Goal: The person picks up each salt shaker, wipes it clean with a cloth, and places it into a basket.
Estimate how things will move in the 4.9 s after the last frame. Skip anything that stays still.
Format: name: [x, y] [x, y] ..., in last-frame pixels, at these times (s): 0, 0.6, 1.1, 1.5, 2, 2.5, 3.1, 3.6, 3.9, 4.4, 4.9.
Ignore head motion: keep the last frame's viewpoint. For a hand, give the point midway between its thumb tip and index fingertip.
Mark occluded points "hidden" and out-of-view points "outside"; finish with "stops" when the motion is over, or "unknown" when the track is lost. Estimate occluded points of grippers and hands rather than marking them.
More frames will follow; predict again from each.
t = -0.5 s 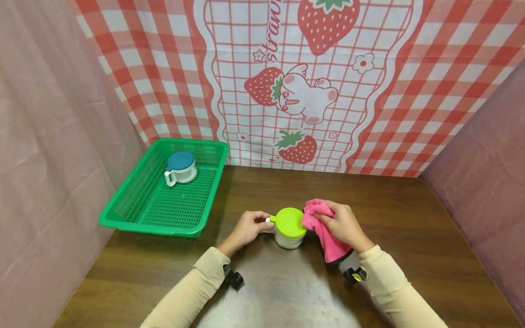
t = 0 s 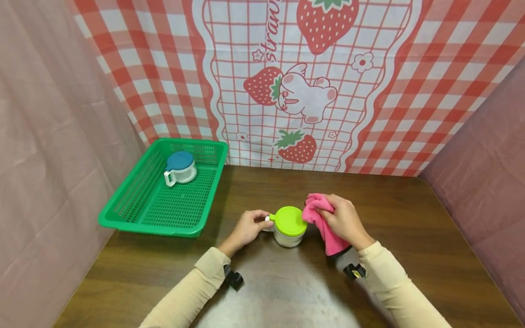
pink cleaning cloth: [325, 226] [323, 218] [325, 206] [319, 224] [315, 229] [316, 228] [309, 230] [307, 223] stops
right hand: [317, 202] [316, 198] [306, 197] [301, 207] [301, 211] [297, 214] [284, 209] [285, 200] stops

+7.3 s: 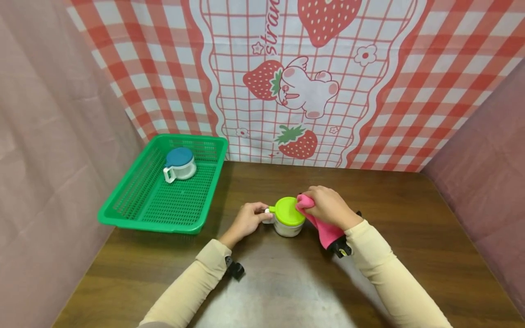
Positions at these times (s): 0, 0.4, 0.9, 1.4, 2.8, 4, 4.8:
pink cleaning cloth: [324, 226] [323, 232] [322, 233] [320, 231] [311, 217] [323, 220] [324, 224]
right hand: [305, 205] [307, 210] [303, 210] [300, 209] [292, 194] [308, 197] [307, 199]

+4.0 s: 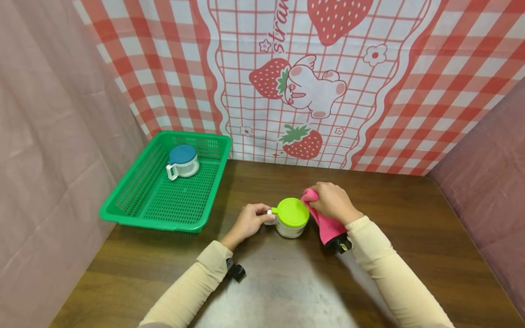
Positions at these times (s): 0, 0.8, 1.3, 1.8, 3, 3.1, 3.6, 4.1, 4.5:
pink cleaning cloth: [326, 222] [328, 226] [327, 227] [328, 229] [325, 244] [323, 245] [317, 246] [314, 239] [320, 239]
right hand: [312, 199] [310, 200] [311, 202] [311, 202] [306, 215] [303, 216] [294, 216] [296, 211] [304, 211]

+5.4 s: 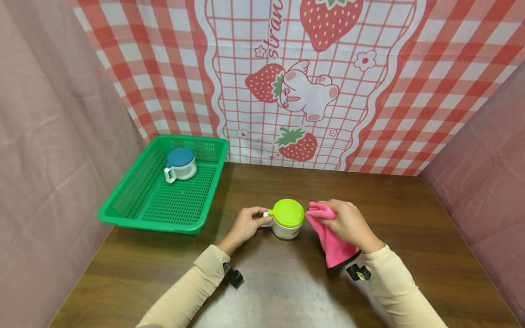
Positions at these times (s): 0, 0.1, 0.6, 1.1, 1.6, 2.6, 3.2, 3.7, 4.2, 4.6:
salt shaker with lime green lid: [288, 219] [288, 219] [288, 219] [288, 219] [286, 218] [282, 212] [275, 202] [268, 193] [260, 186] [253, 179]
pink cleaning cloth: [331, 240] [333, 240] [340, 242] [343, 244] [345, 245] [348, 244] [355, 244] [366, 248] [371, 251] [367, 254]
left hand: [276, 215] [276, 215] [276, 216] [276, 216] [275, 215] [271, 210] [264, 201] [257, 193] [248, 185] [241, 179]
right hand: [320, 212] [322, 212] [329, 214] [333, 216] [335, 218] [338, 217] [344, 218] [351, 220] [354, 225] [353, 232]

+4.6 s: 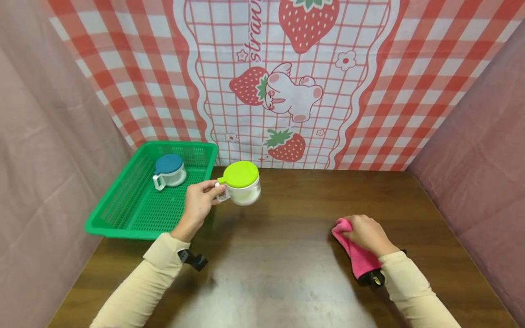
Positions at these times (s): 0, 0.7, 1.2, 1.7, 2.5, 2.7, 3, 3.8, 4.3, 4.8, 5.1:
salt shaker with lime green lid: [242, 182] [230, 176] [220, 171] [210, 167] [192, 156] [189, 154] [186, 152] [186, 154] [189, 157] [193, 161] [193, 163]
pink cleaning cloth: [358, 251] [354, 250] [355, 249] [355, 249] [353, 244] stops
left hand: [230, 183] [218, 178] [209, 173] [199, 170] [181, 160] [178, 157] [176, 155] [178, 156] [182, 158] [187, 162] [188, 163]

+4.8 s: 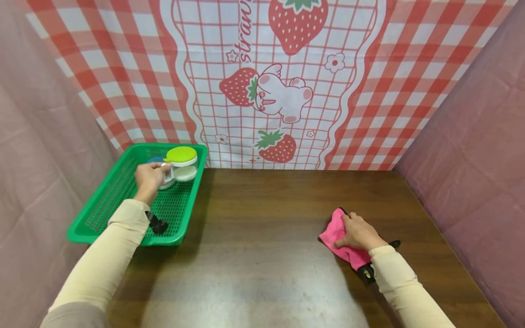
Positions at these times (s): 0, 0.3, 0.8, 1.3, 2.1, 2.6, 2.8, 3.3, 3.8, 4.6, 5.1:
salt shaker with lime green lid: [182, 163] [183, 165] [185, 169] [185, 171] [182, 173] [178, 172] [177, 173] [177, 172] [178, 172] [178, 173] hidden
left hand: [176, 164] [177, 165] [178, 168] [180, 171] [177, 176] [171, 178] stops

